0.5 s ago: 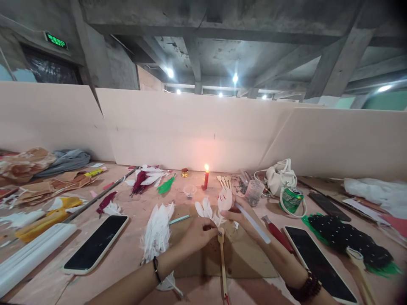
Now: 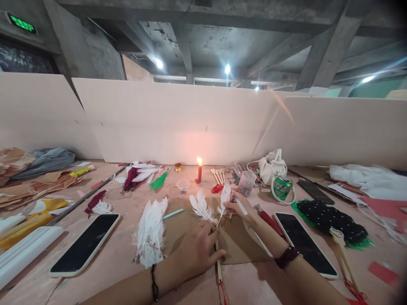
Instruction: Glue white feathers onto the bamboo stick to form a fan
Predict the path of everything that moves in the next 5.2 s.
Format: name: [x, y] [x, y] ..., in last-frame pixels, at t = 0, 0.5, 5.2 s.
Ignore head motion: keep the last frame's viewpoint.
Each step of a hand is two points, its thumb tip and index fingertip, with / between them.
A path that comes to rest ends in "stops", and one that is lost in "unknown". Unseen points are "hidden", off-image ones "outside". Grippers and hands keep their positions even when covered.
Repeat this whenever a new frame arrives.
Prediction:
left hand: [224, 254]/[218, 240] [224, 254]/[219, 240] [212, 214]/[217, 222]

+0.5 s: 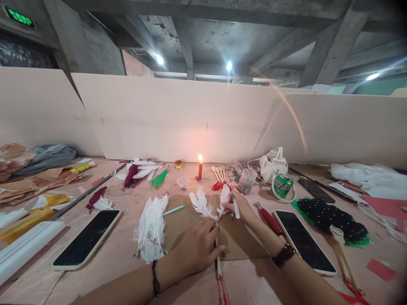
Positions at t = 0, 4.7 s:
translucent glue stick: [236, 208] [241, 214]
left hand: [223, 250]/[218, 236] [212, 211]/[216, 218]
right hand: [220, 205]/[229, 201] [222, 194]/[231, 195]

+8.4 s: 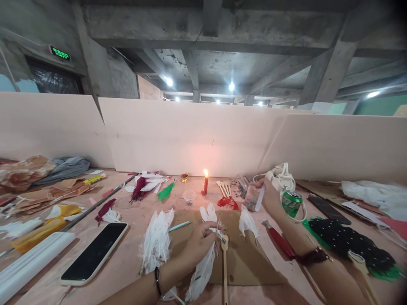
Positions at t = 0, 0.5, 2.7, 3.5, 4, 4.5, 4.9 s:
translucent glue stick: [260, 198] [250, 234] [231, 181] [231, 181] [256, 187] [258, 228] [259, 231]
bunch of long white feathers: [202, 271] [200, 271] [194, 266] [195, 265] [197, 264] [196, 274] [197, 275]
left hand: [219, 234]/[221, 230] [222, 235]/[222, 221] [212, 230]/[211, 234] [210, 229]/[209, 234] [212, 232]/[211, 233] [218, 244]/[219, 239] [220, 245]/[218, 243]
right hand: [249, 185]/[258, 187] [227, 210]/[225, 202] [217, 172]/[218, 171] [216, 171]/[215, 170] [227, 180]/[230, 186] [227, 233]/[231, 232] [224, 233]/[230, 236]

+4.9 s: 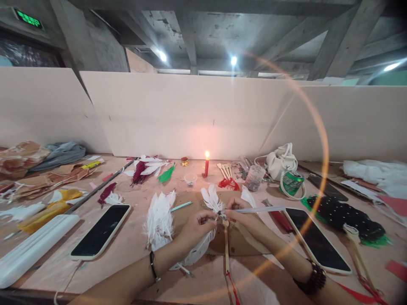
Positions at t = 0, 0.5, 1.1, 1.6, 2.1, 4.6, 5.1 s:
translucent glue stick: [259, 209] [255, 217] [250, 231] [249, 233] [250, 228] hidden hidden
left hand: [220, 223]/[219, 221] [218, 223]/[218, 220] [215, 222]/[216, 220] [214, 221]/[217, 217] [212, 218]/[215, 215] [238, 270]/[236, 239] [242, 275]/[236, 244]
right hand: [225, 212]/[231, 214] [222, 214]/[227, 216] [235, 221]/[231, 214] [219, 213]/[220, 217] [224, 216]/[222, 205] unknown

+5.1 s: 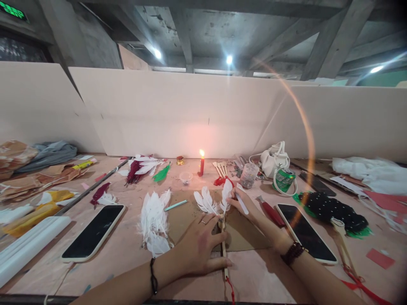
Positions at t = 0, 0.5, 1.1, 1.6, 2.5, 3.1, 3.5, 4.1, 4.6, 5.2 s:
translucent glue stick: hidden [240, 205] [238, 206] [236, 207] [238, 206] [237, 202] [241, 200] [236, 210] [234, 212] [233, 211]
left hand: [236, 270]/[230, 240] [237, 272]/[231, 226] [240, 274]/[229, 229] [237, 271]/[232, 227] [238, 271]/[230, 234] [237, 269]/[231, 232] [235, 265]/[231, 228] [235, 267]/[229, 225] [234, 263]/[227, 229] [236, 262]/[230, 225]

